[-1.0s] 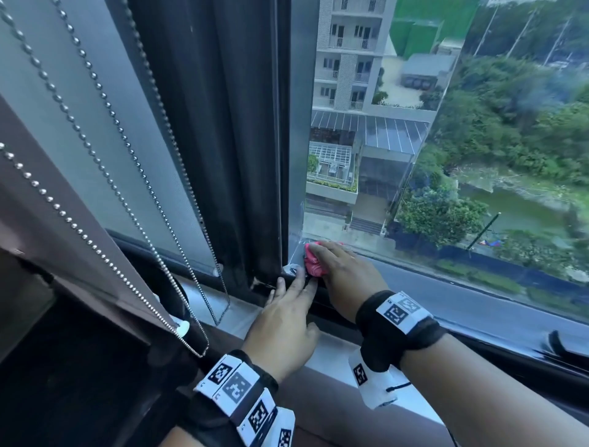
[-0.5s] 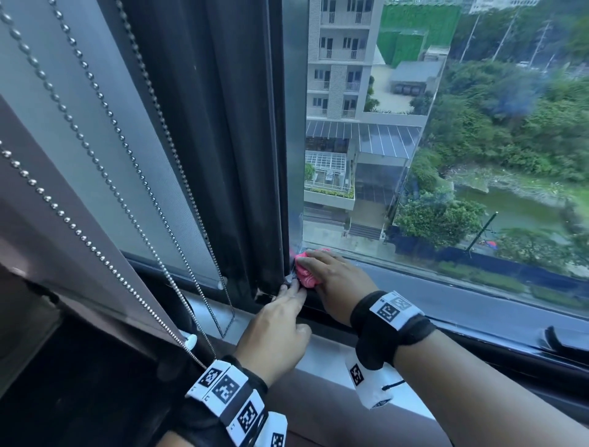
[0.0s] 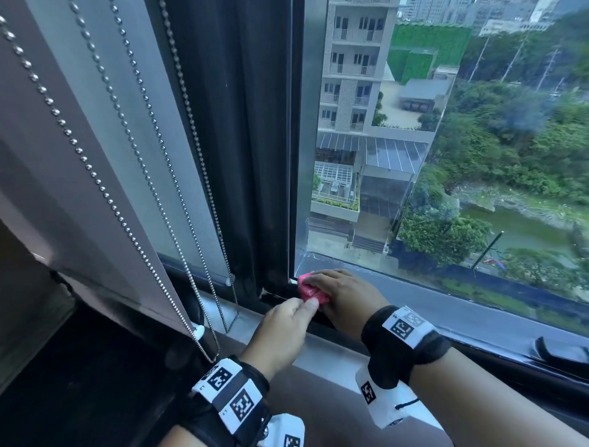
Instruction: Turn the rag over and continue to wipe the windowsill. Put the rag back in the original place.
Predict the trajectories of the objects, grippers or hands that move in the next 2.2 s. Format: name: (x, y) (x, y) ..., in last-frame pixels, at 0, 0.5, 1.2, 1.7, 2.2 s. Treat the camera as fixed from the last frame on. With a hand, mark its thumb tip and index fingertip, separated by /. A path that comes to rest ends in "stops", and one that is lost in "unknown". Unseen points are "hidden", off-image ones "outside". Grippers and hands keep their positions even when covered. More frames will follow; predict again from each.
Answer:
pink rag: (311, 288) (361, 337) (257, 406) (167, 387) (165, 366)
left hand: (320, 299)/(316, 314) (341, 329)/(347, 305) (249, 396)/(232, 367) (145, 379)/(150, 354) (152, 357)/(157, 333)
right hand: (316, 295)/(300, 278) (375, 333)/(370, 308) (291, 412)/(285, 389) (194, 407)/(191, 381) (174, 398)/(184, 364)

